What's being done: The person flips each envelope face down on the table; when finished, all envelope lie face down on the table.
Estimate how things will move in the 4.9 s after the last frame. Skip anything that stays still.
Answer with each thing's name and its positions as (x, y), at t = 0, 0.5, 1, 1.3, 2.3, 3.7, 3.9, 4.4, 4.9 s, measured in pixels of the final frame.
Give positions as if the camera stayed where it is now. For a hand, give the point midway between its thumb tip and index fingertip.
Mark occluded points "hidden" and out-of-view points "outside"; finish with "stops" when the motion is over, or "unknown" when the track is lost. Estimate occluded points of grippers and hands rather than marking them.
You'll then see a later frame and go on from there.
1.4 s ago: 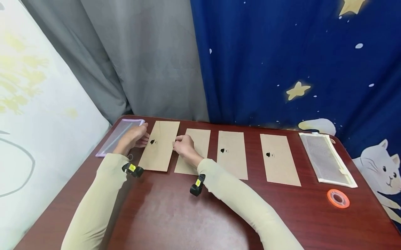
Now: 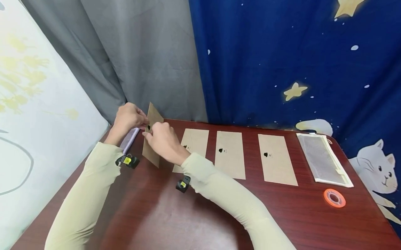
brown paper envelope: (154, 134) (155, 131) (154, 133) (154, 135) (156, 146) stops
left hand: (143, 121) (150, 122) (146, 141) (144, 138) (142, 141) (175, 140) (177, 140) (178, 139) (173, 142)
right hand: (145, 138) (145, 140) (147, 138) (157, 130) (166, 144) (209, 146) (208, 144) (204, 146) (201, 146)

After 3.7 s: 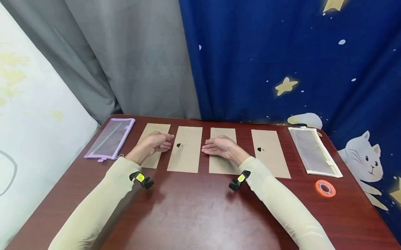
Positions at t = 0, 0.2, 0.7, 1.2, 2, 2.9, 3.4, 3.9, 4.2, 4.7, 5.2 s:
brown paper envelope: (186, 149) (186, 149) (185, 147) (184, 146) (187, 140) (183, 130) (181, 129) (185, 133) (185, 141) (185, 146) (185, 147)
left hand: (168, 138) (170, 138) (171, 137) (167, 140) (171, 128) (172, 122) (174, 134) (169, 137) (168, 141) (169, 145) (169, 141)
right hand: (203, 143) (202, 142) (198, 143) (195, 143) (194, 136) (172, 134) (178, 129) (192, 127) (195, 138) (199, 143) (200, 143)

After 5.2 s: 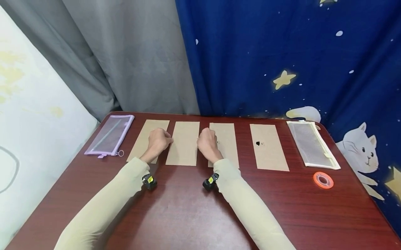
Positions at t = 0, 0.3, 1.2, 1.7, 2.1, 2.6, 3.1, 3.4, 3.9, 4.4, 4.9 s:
brown paper envelope: (223, 145) (223, 145) (224, 145) (222, 143) (221, 140) (224, 138) (221, 132) (220, 128) (221, 125) (226, 123) (227, 136)
left hand: (168, 137) (187, 135) (205, 134) (203, 133) (204, 128) (207, 124) (207, 120) (206, 117) (210, 127) (207, 125) (209, 133)
right hand: (199, 139) (219, 135) (236, 142) (232, 141) (231, 141) (217, 137) (208, 139) (212, 130) (217, 123) (234, 117) (237, 135)

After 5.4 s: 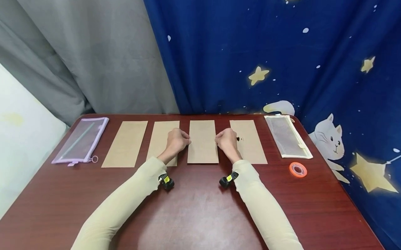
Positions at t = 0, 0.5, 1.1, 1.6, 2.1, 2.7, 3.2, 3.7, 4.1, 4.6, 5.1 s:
brown paper envelope: (247, 141) (247, 141) (247, 141) (247, 141) (249, 141) (246, 137) (242, 132) (245, 127) (243, 128) (248, 130) (245, 139)
left hand: (186, 140) (186, 141) (219, 137) (230, 136) (229, 138) (228, 132) (229, 125) (229, 125) (236, 133) (230, 136) (228, 139)
right hand: (212, 139) (217, 138) (253, 134) (260, 141) (256, 139) (255, 136) (235, 138) (242, 134) (243, 130) (258, 125) (255, 139)

